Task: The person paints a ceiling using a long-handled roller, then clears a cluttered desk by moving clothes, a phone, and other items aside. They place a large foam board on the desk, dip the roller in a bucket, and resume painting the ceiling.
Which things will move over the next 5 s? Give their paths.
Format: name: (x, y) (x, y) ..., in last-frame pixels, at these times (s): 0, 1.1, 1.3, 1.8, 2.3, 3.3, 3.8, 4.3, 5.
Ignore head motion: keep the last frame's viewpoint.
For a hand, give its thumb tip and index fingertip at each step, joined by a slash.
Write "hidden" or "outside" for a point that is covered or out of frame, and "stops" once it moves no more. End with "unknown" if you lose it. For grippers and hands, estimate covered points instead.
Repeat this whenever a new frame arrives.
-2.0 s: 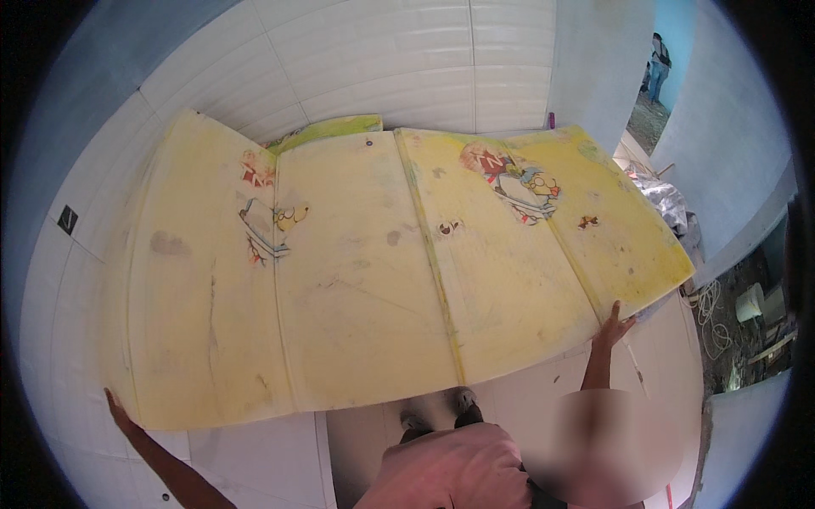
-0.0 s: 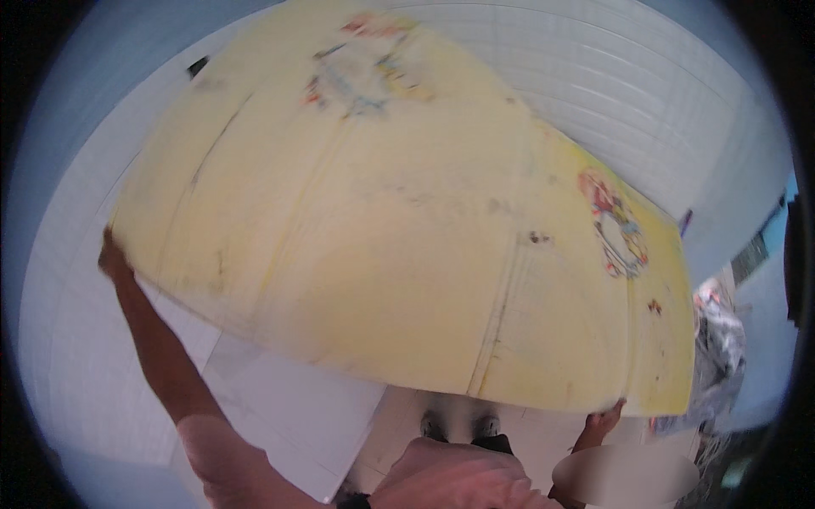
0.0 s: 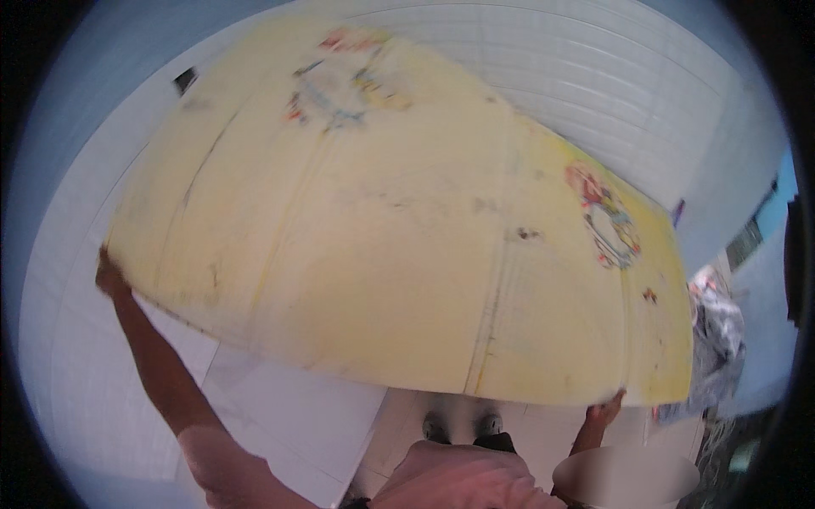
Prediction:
large yellow foam board with cartoon prints: (420, 235) (474, 237) (479, 246) (475, 239) (489, 220) stops
left hand: (115, 247)/(112, 245) (205, 252)/(212, 255) (213, 256)/(211, 266) (184, 260)/(181, 279) (254, 211)/(252, 203) (552, 460)/(561, 453) (633, 490)/(636, 485) outside outside
right hand: (627, 393)/(619, 380) (629, 390)/(627, 393) (631, 390)/(625, 396) (625, 402)/(618, 408) (522, 495)/(518, 505) outside outside outside outside/(633, 506)

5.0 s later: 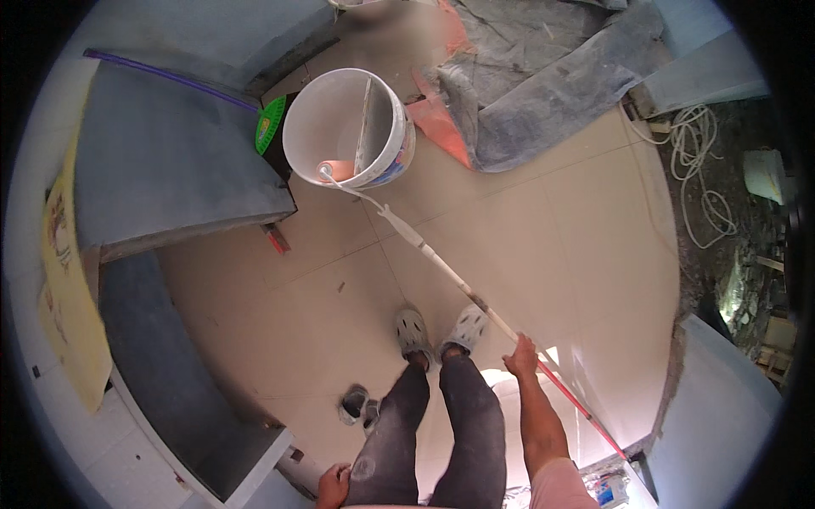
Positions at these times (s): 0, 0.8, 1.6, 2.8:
paint roller with long red pole: (516, 337) (539, 383) (567, 466) hidden
left hand: (348, 472)/(347, 467) (456, 369)/(441, 345) (441, 414)/(434, 322) (259, 29)/(300, 36)
right hand: (506, 352)/(518, 335) (524, 381)/(537, 379) (596, 446)/(586, 441) unknown

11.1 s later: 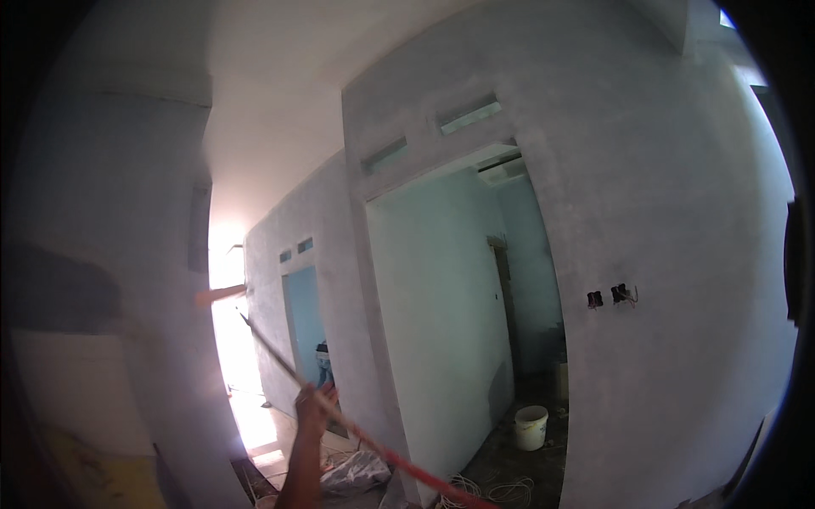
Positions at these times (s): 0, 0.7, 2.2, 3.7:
paint roller with long red pole: (337, 414) (375, 327) (354, 245) (528, 196)
left hand: (309, 386)/(314, 384) (358, 275)/(367, 277) (356, 263)/(359, 267) (594, 292)/(574, 284)
right hand: outside outside (467, 486)/(464, 477) outside

